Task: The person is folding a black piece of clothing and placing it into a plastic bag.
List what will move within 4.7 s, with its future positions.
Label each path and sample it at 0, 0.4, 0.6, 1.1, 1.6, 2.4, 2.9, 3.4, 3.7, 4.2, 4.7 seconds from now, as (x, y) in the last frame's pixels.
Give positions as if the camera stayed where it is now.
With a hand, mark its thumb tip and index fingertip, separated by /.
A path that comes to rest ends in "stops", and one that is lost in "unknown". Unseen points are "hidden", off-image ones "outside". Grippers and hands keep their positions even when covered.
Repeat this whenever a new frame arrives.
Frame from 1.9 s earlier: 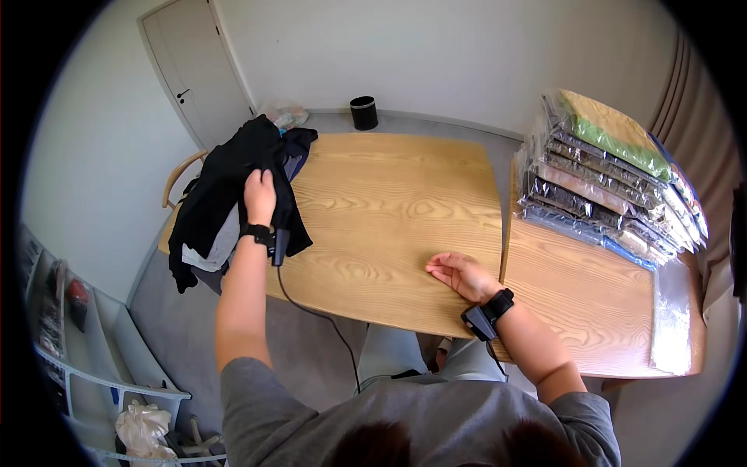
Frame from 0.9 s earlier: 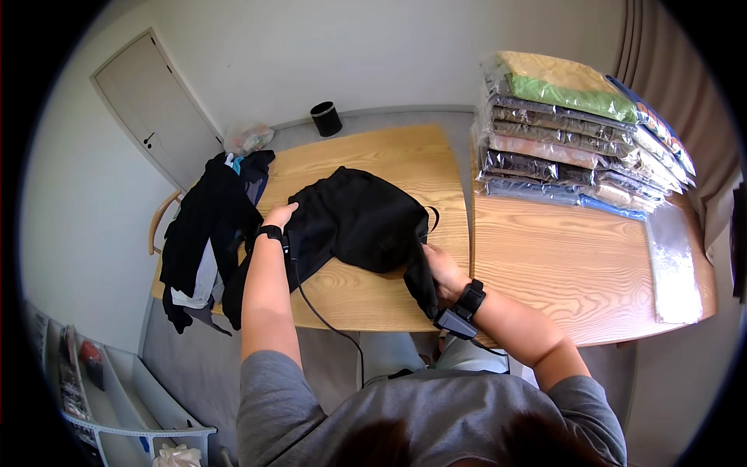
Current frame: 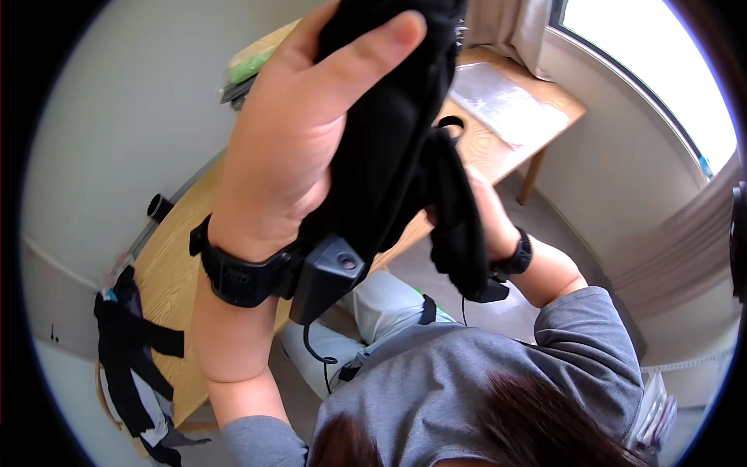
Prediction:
black pants: (385, 152) (578, 188) (554, 230) (518, 236) (517, 252) (500, 235) (506, 218) (496, 241) (496, 244) (503, 240) (511, 265)
left hand: (400, 27)/(408, 6) (575, 167)/(571, 148) (551, 206)/(552, 192) (524, 215)/(526, 196) (493, 236)/(489, 213) (482, 189)/(464, 185) (514, 205)/(500, 189) (499, 195)/(491, 190) (504, 206)/(495, 202) (506, 228)/(512, 185) (503, 238)/(500, 220)
right hand: (434, 167)/(418, 165) (578, 241)/(579, 239) (565, 269)/(588, 240) (534, 263)/(548, 237) (552, 241)/(547, 234) (542, 211)/(529, 215) (520, 208)/(515, 198) (515, 215)/(512, 199) (513, 215)/(513, 198) (514, 237)/(519, 205) (521, 263)/(530, 233)

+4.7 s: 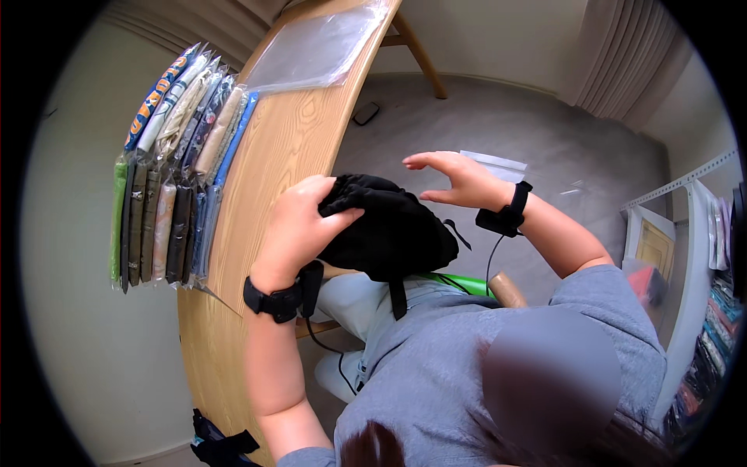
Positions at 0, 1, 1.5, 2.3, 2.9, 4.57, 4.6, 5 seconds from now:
black pants: (391, 228) (323, 240) (384, 218) (415, 187) (383, 170) (400, 203) (400, 203) (386, 163)
left hand: (356, 212)/(341, 194) (232, 261)/(200, 229) (374, 200)/(361, 180) (342, 170)/(342, 166) (332, 172)/(326, 164) (375, 172)/(358, 158) (375, 174)/(359, 157) (372, 197)/(367, 154)
right hand: (424, 198)/(406, 162) (446, 213)/(440, 203) (387, 208)/(385, 176) (456, 130)/(454, 118) (454, 138)/(439, 124) (381, 174)/(387, 154) (381, 176)/(387, 154) (395, 180)/(393, 146)

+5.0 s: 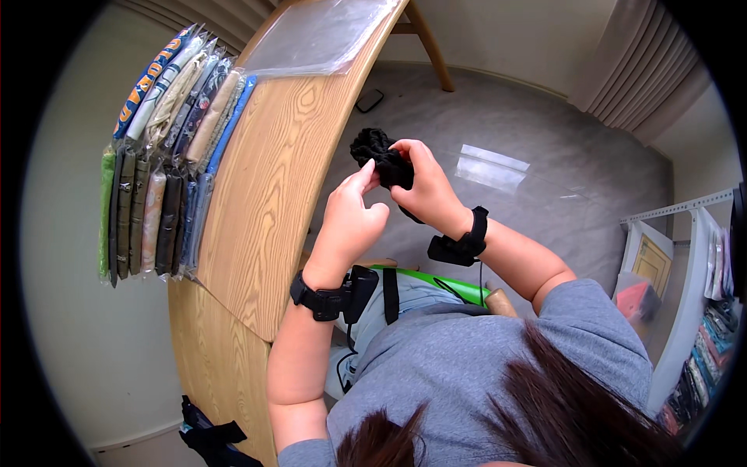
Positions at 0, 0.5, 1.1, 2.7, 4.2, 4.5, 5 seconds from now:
black pants: (385, 166) (400, 223) (334, 201) (249, 295) (230, 304) (237, 311) (244, 312)
left hand: (368, 203)/(366, 155) (377, 207)/(369, 179) (244, 210)/(244, 161) (216, 384)/(230, 378) (225, 334)/(224, 328) (223, 343)/(229, 332) (249, 340)/(238, 323)
right hand: (394, 185)/(395, 149) (397, 202)/(380, 165) (441, 235)/(435, 197) (237, 175)/(268, 173) (243, 333)/(239, 328) (265, 348)/(261, 331) (311, 350)/(281, 347)

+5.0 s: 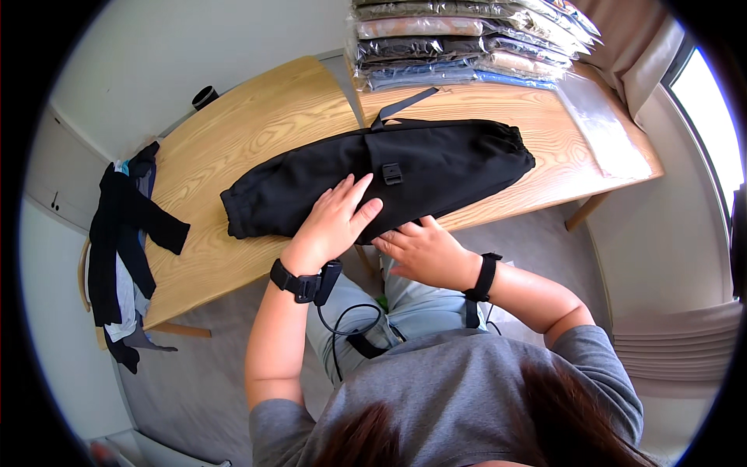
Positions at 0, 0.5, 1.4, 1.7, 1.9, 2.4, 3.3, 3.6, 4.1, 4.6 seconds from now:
black pants: (383, 175) (383, 175) (394, 169) (383, 178) (384, 176) (321, 192) (312, 189) (316, 187) (331, 188) (396, 183)
left hand: (376, 203)/(366, 175) (374, 243)/(393, 200) (389, 241)/(389, 188) (423, 228)/(412, 177) (424, 228)/(411, 175) (425, 219)/(414, 202) (254, 204)/(235, 201) (268, 193)/(237, 187) (461, 118)/(429, 57) (434, 216)/(429, 174)
right hand: (396, 274)/(378, 242) (461, 188)/(459, 161) (521, 126)/(514, 130) (518, 132)/(514, 129) (510, 90)/(503, 68) (247, 152)/(249, 121) (359, 251)/(337, 207) (354, 254)/(335, 209) (512, 158)/(485, 130) (537, 153)/(515, 150)

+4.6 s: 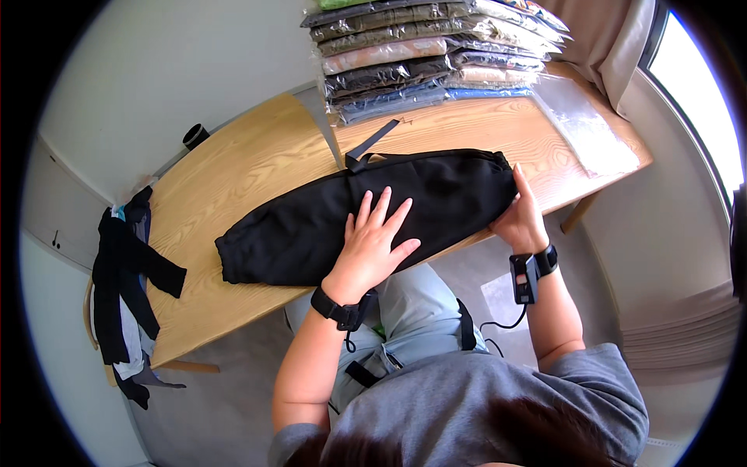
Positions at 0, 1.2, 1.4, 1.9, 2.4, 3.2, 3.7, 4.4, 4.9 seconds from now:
black pants: (373, 216) (331, 229) (333, 224) (334, 226) (333, 228) (384, 203) (372, 208) (370, 211) (370, 223)
left hand: (414, 245)/(405, 204) (409, 242)/(400, 207) (407, 245)/(398, 212) (308, 256)/(301, 235) (229, 249)/(230, 253) (372, 206)/(341, 160) (377, 248)/(371, 188) (385, 277)/(385, 204) (355, 242)/(338, 211)
right hand: (513, 167)/(491, 166) (373, 220)/(357, 183) (362, 239)/(342, 203) (365, 234)/(345, 196) (353, 245)/(339, 210) (346, 256)/(331, 226) (337, 257)/(326, 221) (409, 229)/(409, 185) (390, 205)/(400, 200)

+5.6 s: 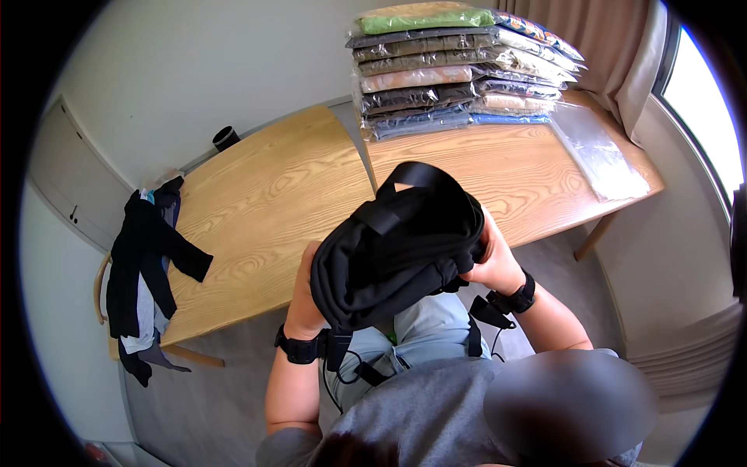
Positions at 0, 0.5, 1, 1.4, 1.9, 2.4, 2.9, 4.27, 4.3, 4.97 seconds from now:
black pants: (397, 251) (402, 244) (411, 246) (418, 220) (455, 200) stops
clear plastic bag: (599, 152) (599, 152) (599, 152) (599, 152) (599, 152) (615, 161) (594, 144) (388, 226) (379, 230) (307, 224)
left hand: (366, 278)/(342, 231) (379, 305)/(342, 216) (352, 237)/(356, 212) (393, 224)/(375, 193) (446, 253)/(459, 213) (454, 245)/(466, 207) (455, 248)/(464, 207) (307, 217)/(321, 224) (298, 216)/(312, 223) (230, 225)/(237, 230)
right hand: (451, 264)/(451, 209) (458, 258)/(453, 202) (459, 228)/(443, 207) (469, 195)/(455, 181) (505, 173)/(508, 174) (598, 181)/(602, 180) (612, 154)/(607, 154) (399, 279)/(381, 275) (407, 268)/(390, 264) (471, 192)/(490, 173)

